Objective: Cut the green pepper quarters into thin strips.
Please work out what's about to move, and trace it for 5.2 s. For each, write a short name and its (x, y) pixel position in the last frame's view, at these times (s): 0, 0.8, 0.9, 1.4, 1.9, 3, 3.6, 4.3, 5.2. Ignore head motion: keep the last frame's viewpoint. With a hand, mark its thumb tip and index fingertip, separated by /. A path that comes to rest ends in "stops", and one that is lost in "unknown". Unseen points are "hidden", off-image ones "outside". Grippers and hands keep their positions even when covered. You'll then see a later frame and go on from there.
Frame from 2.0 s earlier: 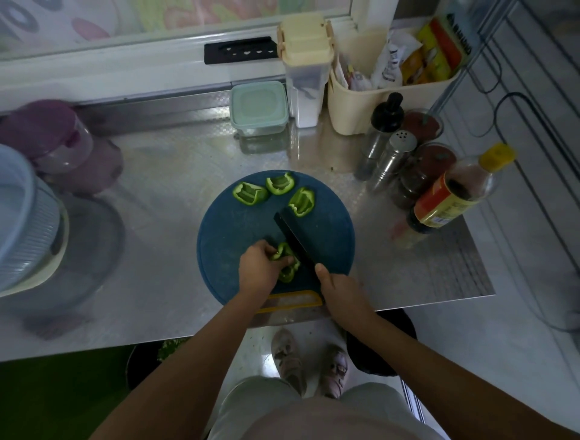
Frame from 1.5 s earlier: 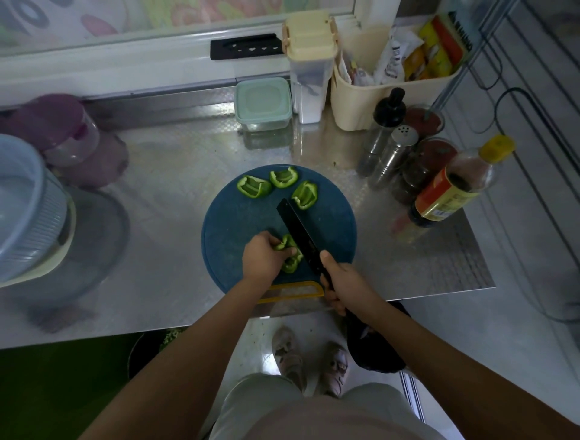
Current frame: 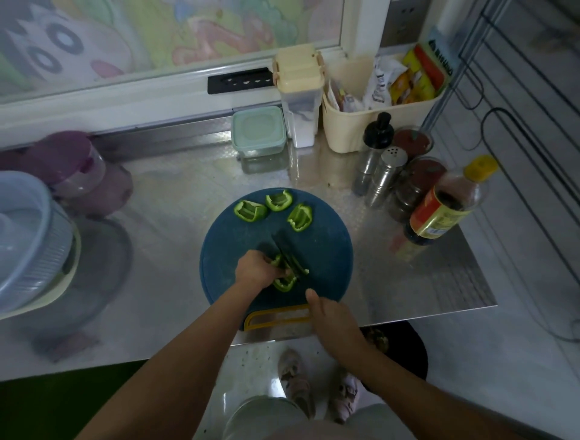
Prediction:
black kitchen knife: (294, 266) (273, 251) (272, 249) (294, 260) (287, 261) (284, 264) (288, 259) (288, 265) (292, 278)
left hand: (291, 272)/(272, 275) (276, 271)/(269, 275) (278, 274)/(269, 277) (287, 273)/(272, 268) stops
right hand: (308, 288)/(309, 322) (288, 272)/(293, 296) (285, 270)/(292, 293) (313, 277)/(323, 312) (304, 278)/(311, 312) (303, 279)/(312, 315) (308, 276)/(317, 312) (308, 284)/(311, 320) (312, 296)/(320, 329)

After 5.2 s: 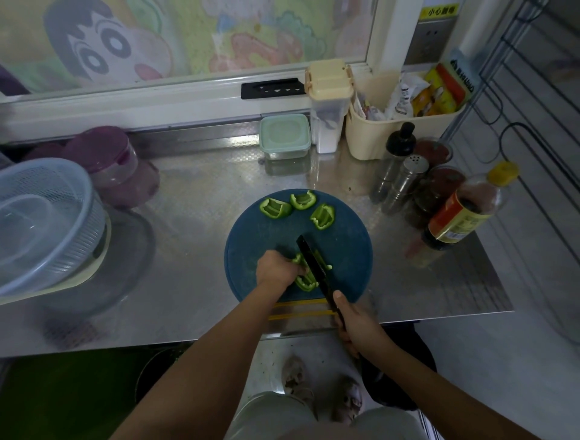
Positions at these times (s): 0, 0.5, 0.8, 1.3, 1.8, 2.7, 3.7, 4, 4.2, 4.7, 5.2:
black kitchen knife: (317, 270) (316, 272) (316, 271) (312, 268) (310, 263) (311, 255) (301, 263) stops
green pepper quarter: (304, 273) (303, 271) (303, 271) (301, 273) (299, 273) (295, 277) (292, 276) (293, 276) (293, 277) (279, 265) (288, 274)
left hand: (310, 270)/(294, 273) (306, 271)/(290, 269) (306, 272)/(289, 270) (306, 271)/(286, 269) (304, 270)/(292, 265) (299, 273)/(287, 268) (299, 274)/(276, 268) (299, 274)/(275, 268) (298, 274)/(281, 272) (284, 261)/(271, 261) (294, 270)/(283, 269)
right hand: (335, 289)/(343, 320) (336, 296)/(341, 331) (335, 294)/(338, 329) (327, 288)/(332, 319) (327, 281)/(324, 313) (329, 271)/(340, 308) (319, 282)/(331, 314) (319, 277)/(331, 309) (312, 274)/(317, 304) (315, 277)/(318, 307) (317, 278)/(327, 315)

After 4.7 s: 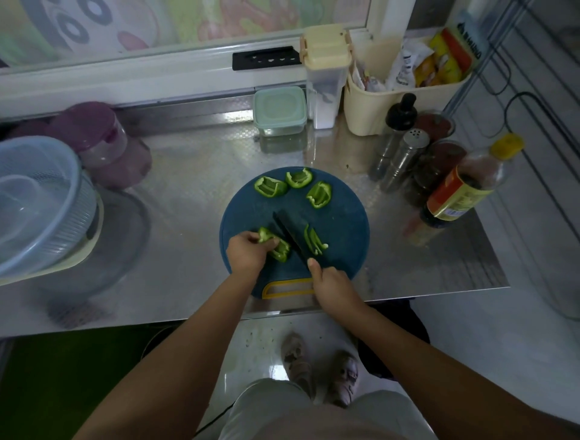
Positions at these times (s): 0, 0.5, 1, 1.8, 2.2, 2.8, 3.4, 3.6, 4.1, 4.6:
black kitchen knife: (295, 239) (293, 240) (289, 234) (288, 241) (288, 237) (288, 239) (294, 247) (295, 250) (294, 250) (289, 247)
green pepper quarter: (275, 245) (284, 253) stops
left hand: (280, 241)/(267, 241) (290, 249)/(279, 248) (290, 250)/(281, 251) (290, 251)/(280, 250) (291, 251)/(279, 249) (290, 251)/(278, 250) (294, 251)/(278, 251) (292, 251)/(277, 251) (291, 253)/(274, 252) (283, 249)/(273, 248)
right hand: (311, 256)/(314, 285) (312, 257)/(322, 293) (307, 250)/(317, 285) (310, 259)/(323, 293) (310, 257)/(324, 291) (309, 258)/(322, 292) (313, 266)/(323, 303) (314, 269)/(322, 305) (312, 268)/(324, 303) (309, 267)/(309, 299)

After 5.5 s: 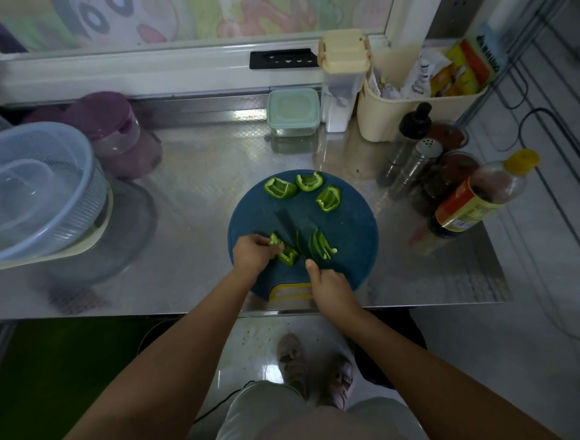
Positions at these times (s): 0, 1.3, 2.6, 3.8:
black kitchen knife: (294, 236) (290, 255) (294, 256) (300, 236)
right hand: (309, 258)/(313, 292) (314, 273)/(318, 296) (314, 273)/(316, 298) (316, 257)/(323, 294)

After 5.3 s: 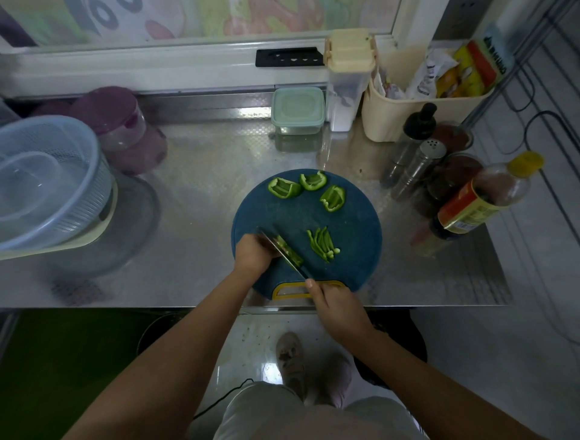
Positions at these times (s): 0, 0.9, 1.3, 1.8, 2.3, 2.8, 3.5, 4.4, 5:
black kitchen knife: (286, 258) (298, 260) (300, 259) (294, 249) (294, 249) (273, 227) (308, 234) (306, 235) (301, 238)
left hand: (276, 246)/(270, 250) (281, 250)/(279, 247) (285, 249)/(280, 247) (283, 247)/(276, 247) (280, 247)/(276, 249) (276, 251)/(275, 249) (280, 253)/(280, 250) (276, 270)/(281, 254) (287, 271)/(281, 252)
right hand: (308, 279)/(314, 303) (318, 281)/(322, 303) (320, 277)/(320, 303) (315, 268)/(323, 302) (312, 258)/(326, 289) (287, 247)/(296, 273) (325, 253)/(330, 288) (322, 254)/(330, 291) (317, 257)/(330, 293)

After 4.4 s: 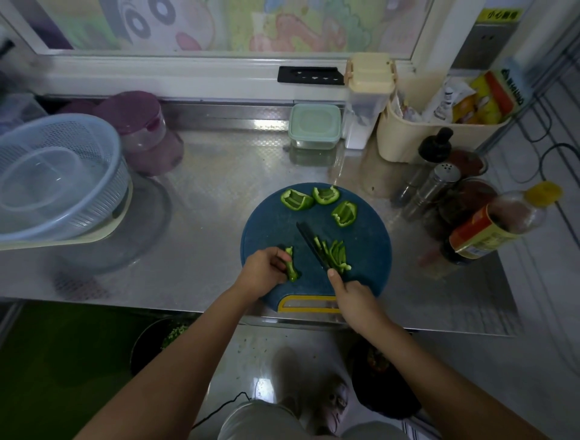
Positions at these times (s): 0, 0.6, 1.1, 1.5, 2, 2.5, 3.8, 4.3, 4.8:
black kitchen knife: (316, 248) (312, 251) (296, 260) (294, 260) (295, 258) (283, 243) (304, 251) (286, 259) (289, 259)
left hand: (283, 280)/(290, 265) (294, 283)/(290, 263) (290, 280)/(286, 263) (290, 278)/(288, 268) (290, 278)/(286, 269) (287, 272)/(283, 277) (275, 293)/(263, 299) (286, 268)/(277, 284) (291, 274)/(282, 280)
right hand: (331, 269)/(338, 307) (326, 271)/(337, 308) (312, 276)/(322, 313) (311, 276)/(321, 312) (311, 274)/(318, 306) (297, 263)/(300, 291) (319, 268)/(327, 306) (304, 279)/(310, 317) (309, 276)/(315, 309)

